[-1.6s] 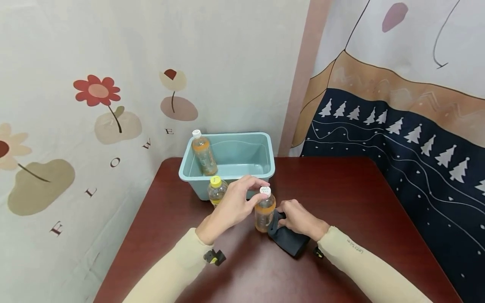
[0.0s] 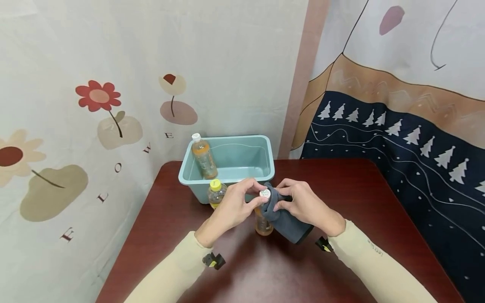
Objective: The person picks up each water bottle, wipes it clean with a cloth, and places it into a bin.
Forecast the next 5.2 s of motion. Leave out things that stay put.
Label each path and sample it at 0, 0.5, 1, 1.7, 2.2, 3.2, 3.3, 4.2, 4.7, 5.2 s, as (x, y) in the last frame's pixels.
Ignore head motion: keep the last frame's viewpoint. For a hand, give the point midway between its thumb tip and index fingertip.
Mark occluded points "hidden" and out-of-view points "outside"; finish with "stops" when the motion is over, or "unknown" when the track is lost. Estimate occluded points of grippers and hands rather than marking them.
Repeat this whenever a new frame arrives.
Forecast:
dark gray cloth: (286, 220) (289, 225) (287, 239) (287, 222) (284, 221) (287, 240) (287, 240) (285, 220) (282, 218) (297, 215)
right hand: (265, 202) (269, 210) (272, 224) (267, 204) (265, 203) (276, 223) (275, 224) (266, 203) (263, 199) (281, 197)

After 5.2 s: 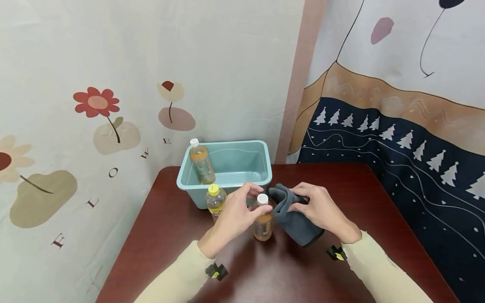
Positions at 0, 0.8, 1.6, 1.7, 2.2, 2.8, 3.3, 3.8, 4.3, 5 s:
dark gray cloth: (296, 219) (285, 222) (281, 228) (279, 230) (283, 245) (283, 245) (279, 228) (275, 228) (282, 235) (285, 249)
right hand: (279, 202) (269, 201) (263, 210) (264, 211) (267, 229) (265, 223) (262, 209) (257, 211) (264, 217) (269, 235)

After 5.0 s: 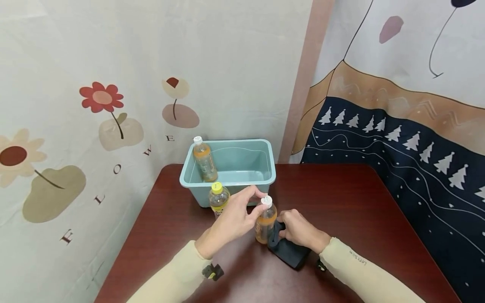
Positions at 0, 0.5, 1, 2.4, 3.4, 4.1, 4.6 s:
dark gray cloth: (288, 249) (288, 243) (288, 227) (287, 221) (283, 249) (283, 233) (278, 225)
right hand: (272, 234) (269, 220) (266, 208) (269, 205) (267, 229) (265, 216) (261, 210)

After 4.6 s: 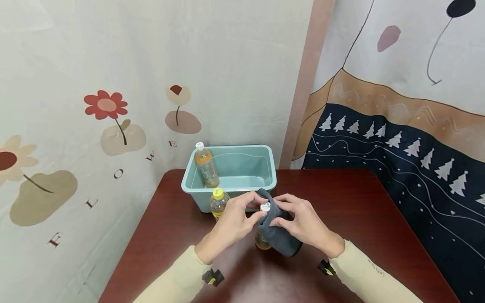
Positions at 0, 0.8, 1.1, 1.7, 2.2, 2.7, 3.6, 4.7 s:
dark gray cloth: (279, 231) (284, 244) (286, 255) (286, 245) (283, 231) (285, 234) (285, 254) (290, 238)
right hand: (262, 215) (268, 225) (271, 237) (269, 224) (266, 215) (266, 221) (270, 237) (270, 219)

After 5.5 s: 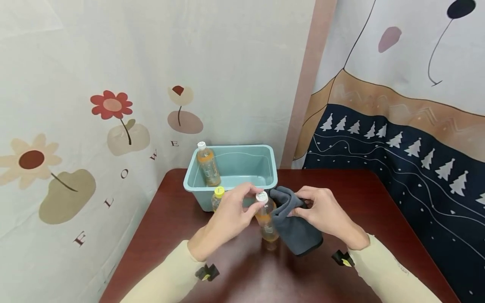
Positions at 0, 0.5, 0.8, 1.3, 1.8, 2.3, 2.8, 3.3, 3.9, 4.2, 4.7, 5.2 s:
white-capped tea bottle: (267, 219) (255, 169) (239, 144) (228, 148) (225, 165) stops
dark gray cloth: (295, 225) (311, 221) (312, 221) (309, 222) (314, 225) (315, 226) (316, 226) (314, 227) (313, 228) (306, 225) (290, 222) (276, 227)
yellow-capped tea bottle: (218, 200) (218, 200) (218, 200) (218, 200) (218, 200) (218, 200) (218, 200) (223, 202) (236, 209) (244, 210) (263, 216) (266, 225)
left hand: (258, 200) (227, 142) (208, 116) (211, 124) (216, 144) (216, 140) (213, 158) (217, 196) (226, 197) (236, 201) (255, 207) (260, 209)
right hand: (282, 209) (300, 205) (302, 206) (299, 207) (304, 210) (304, 210) (305, 210) (303, 212) (303, 216) (297, 214) (280, 210) (261, 214)

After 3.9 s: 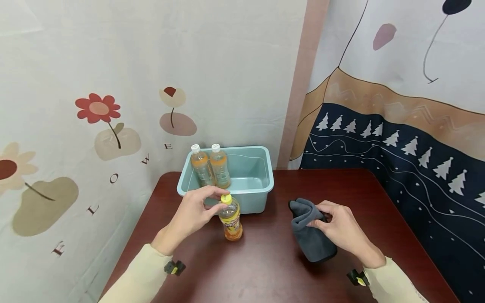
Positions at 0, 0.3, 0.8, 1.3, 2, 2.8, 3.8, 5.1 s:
dark gray cloth: (311, 231) (304, 228) (287, 226) (274, 232) (283, 241) (285, 257) (279, 236) (284, 257)
yellow-capped tea bottle: (230, 219) (239, 221) (259, 228) (261, 237) (262, 236) (259, 234) (256, 238) (261, 233)
left hand: (221, 202) (231, 206) (251, 212) (256, 214) stops
right hand: (301, 219) (295, 217) (278, 214) (258, 219) (265, 225) (265, 239) (261, 220) (264, 236)

